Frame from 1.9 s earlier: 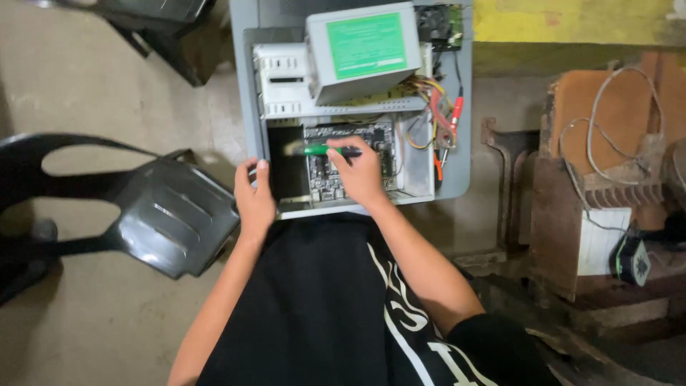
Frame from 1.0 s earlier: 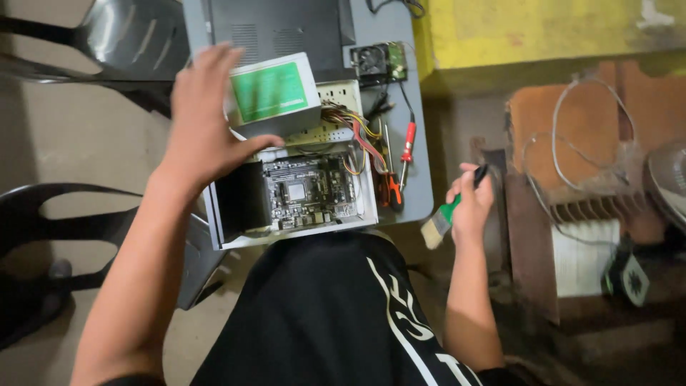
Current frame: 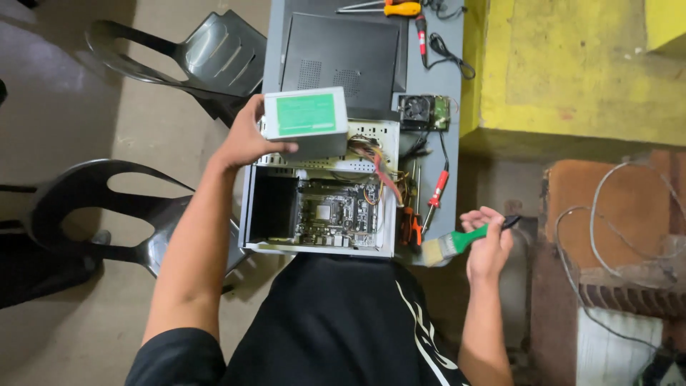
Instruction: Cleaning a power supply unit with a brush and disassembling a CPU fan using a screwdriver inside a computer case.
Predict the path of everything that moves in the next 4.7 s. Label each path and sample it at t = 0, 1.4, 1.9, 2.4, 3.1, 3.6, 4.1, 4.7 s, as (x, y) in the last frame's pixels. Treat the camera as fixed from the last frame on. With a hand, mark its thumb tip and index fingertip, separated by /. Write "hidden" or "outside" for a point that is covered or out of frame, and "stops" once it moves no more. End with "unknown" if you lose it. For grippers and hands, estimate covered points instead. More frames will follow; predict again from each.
green-handled paintbrush: (465, 239) (357, 146) (364, 125) (341, 172) (490, 151) (342, 147) (339, 137) (398, 144)
grey power supply unit with cables: (307, 122) (330, 144) (330, 145) (324, 133) (293, 145) (296, 156) (294, 176) (295, 165)
left hand: (295, 153)/(277, 103) (295, 109)/(289, 124) (301, 110)/(289, 121) (275, 104)/(274, 122) (228, 117)/(273, 111) (218, 128)/(268, 122) (214, 138)/(258, 126) (202, 133)/(265, 104)
right hand: (501, 218)/(483, 209) (387, 141)/(380, 142) (395, 118)/(387, 120) (359, 163)/(356, 165) (580, 156)/(556, 149) (397, 117)/(380, 116) (391, 113)/(381, 110) (455, 130)/(439, 137)

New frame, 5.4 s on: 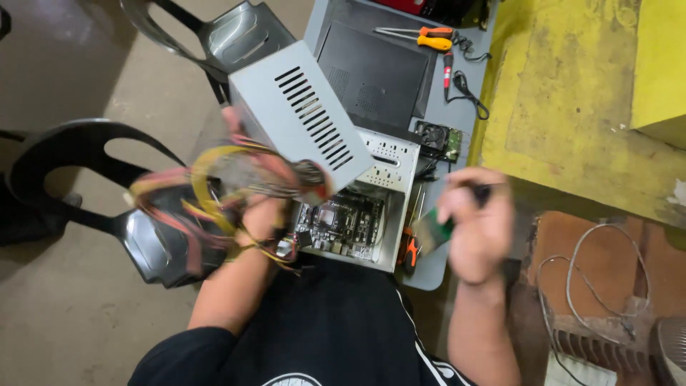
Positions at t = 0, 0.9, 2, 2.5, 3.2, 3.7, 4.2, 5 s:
green-handled paintbrush: (445, 221) (418, 234) (421, 231) (460, 230) (538, 126) (580, 86) hidden hidden
grey power supply unit with cables: (300, 120) (400, 111) (375, 122) (363, 119) (363, 136) (366, 136) (458, 145) (414, 144)
left hand: (249, 150)/(293, 76) (392, 191)/(415, 192) (348, 99)/(335, 102) (334, 107)/(321, 96) (358, 116)/(328, 110) (360, 124)/(332, 116) (471, 237)/(441, 101) (409, 187)/(358, 132)
right hand: (453, 188)/(454, 179) (459, 181)/(411, 166) (419, 184)/(419, 187) (534, 241)/(490, 224) (574, 111)/(555, 132) (551, 128)/(559, 104) (483, 161)/(457, 124) (463, 165)/(464, 143)

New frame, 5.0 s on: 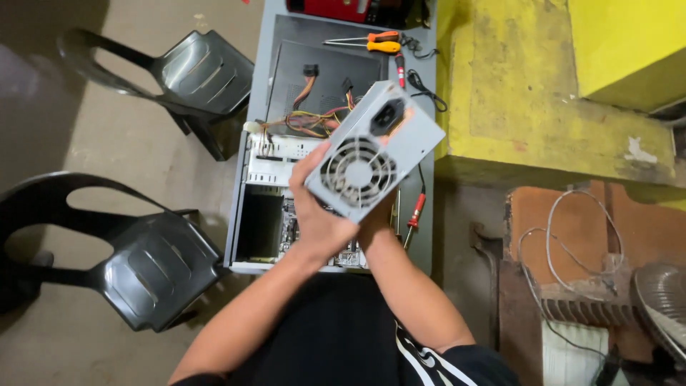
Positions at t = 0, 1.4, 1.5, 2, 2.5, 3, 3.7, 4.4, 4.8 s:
green-handled paintbrush: hidden (391, 173) (391, 172) (380, 197) (415, 155) (361, 178) (390, 179) (475, 226) (482, 229)
grey power supply unit with cables: (375, 152) (341, 176) (343, 174) (341, 175) (341, 177) (339, 174) (336, 174) (247, 89) (256, 131)
left hand: (375, 195)/(314, 153) (338, 200)/(319, 157) (338, 200)/(319, 158) (334, 198)/(317, 154) (334, 201)/(316, 157) (335, 201)/(319, 155) (334, 200)/(315, 154) (264, 117)/(212, 76) (276, 161)/(258, 142)
right hand: (427, 163)/(425, 142) (400, 180)/(398, 172) (402, 184)/(399, 171) (387, 194)/(386, 195) (439, 150)/(422, 174) (358, 194)/(353, 198) (403, 177)/(398, 178) (501, 231)/(483, 230) (504, 234)/(497, 226)

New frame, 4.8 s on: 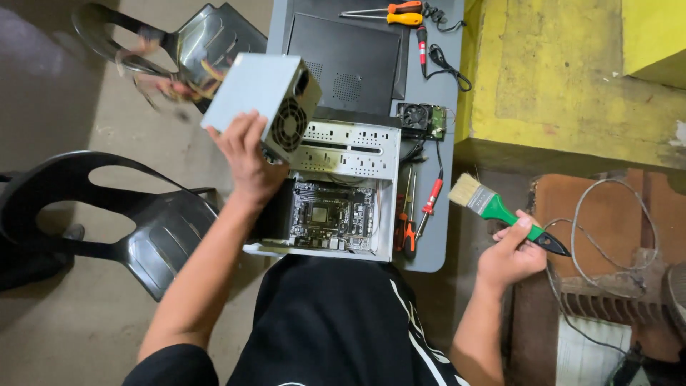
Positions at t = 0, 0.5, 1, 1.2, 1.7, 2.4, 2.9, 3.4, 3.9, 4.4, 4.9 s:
green-handled paintbrush: (504, 214) (500, 206) (486, 203) (492, 205) (423, 227) hidden hidden hidden hidden hidden hidden
grey power supply unit with cables: (264, 105) (253, 141) (268, 136) stops
black CPU fan with heatsink: (415, 119) (415, 119) (415, 119) (415, 119) (415, 119) (415, 119) (416, 114) (441, 128) (342, 184) (322, 190) (321, 196)
left hand: (286, 137)/(265, 117) (271, 173)/(279, 159) (290, 173)/(300, 162) (293, 174)/(301, 164) (299, 172)/(304, 161) (340, 213)/(326, 200) (326, 221)/(307, 214) (380, 188)/(352, 150) (307, 164)/(355, 151) (285, 165)/(342, 150) (280, 182)/(355, 158)
right hand: (528, 221)/(521, 212) (523, 212)/(516, 204) (509, 204)/(502, 199) (513, 206)/(505, 202) (425, 189)/(421, 192) (407, 169)/(409, 172) (417, 131)/(424, 102) (426, 150)/(460, 108) (482, 201)/(480, 200) (408, 238)/(416, 228) (406, 243)/(422, 224)

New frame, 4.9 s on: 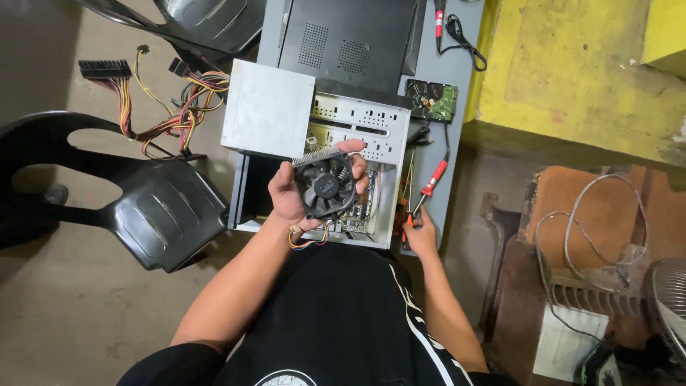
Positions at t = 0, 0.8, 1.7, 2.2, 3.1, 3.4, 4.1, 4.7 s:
black CPU fan with heatsink: (325, 184) (322, 181) (316, 169) (323, 178) (329, 178) (321, 194) (305, 202) (306, 197)
orange and black screwdriver: (409, 212) (433, 203) (418, 226) (427, 231) (426, 228) (431, 232) (422, 231) (426, 217)
left hand: (281, 169)/(364, 144) (282, 159)/(359, 152) (308, 176)/(334, 138) (332, 209)/(348, 160) (346, 189)/(350, 160) (332, 210)/(343, 172) (316, 212)/(329, 179) (318, 205)/(328, 172)
right hand: (403, 227)/(420, 209) (441, 217)/(442, 208) (450, 246)/(446, 234) (463, 252)/(448, 234) (458, 249)/(446, 219) (476, 247)/(456, 241) (449, 256)/(430, 244) (440, 255)/(448, 220)

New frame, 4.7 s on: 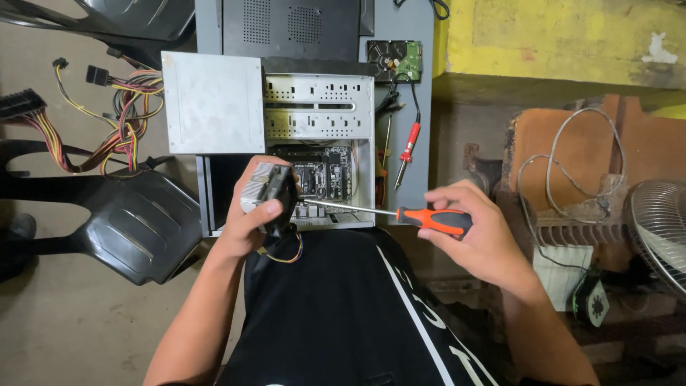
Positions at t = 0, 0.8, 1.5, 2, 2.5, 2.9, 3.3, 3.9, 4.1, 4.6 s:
black CPU fan with heatsink: (271, 196) (278, 192) (278, 189) (278, 190) (271, 187) (270, 185) (276, 179) (282, 184) (279, 190) (277, 197)
orange and black screwdriver: (391, 213) (400, 211) (399, 211) (399, 212) (405, 205) (409, 205) (435, 187) (464, 126) (446, 102) (411, 109)
left hand: (282, 206)/(290, 165) (286, 199)/(298, 165) (286, 196)/(296, 163) (283, 192)/(295, 161) (251, 177)/(288, 156) (245, 169)/(283, 159) (247, 163)/(289, 154) (247, 166)/(296, 154) (244, 175)/(291, 161) (242, 181)/(285, 169)
right hand: (423, 231)/(425, 194) (425, 231)/(433, 188) (427, 227)/(432, 194) (439, 216)/(429, 201) (438, 219)/(438, 204) (445, 222)/(447, 206) (469, 208)/(476, 191) (483, 151)/(496, 136) (458, 123)/(467, 115) (419, 124)/(427, 121)

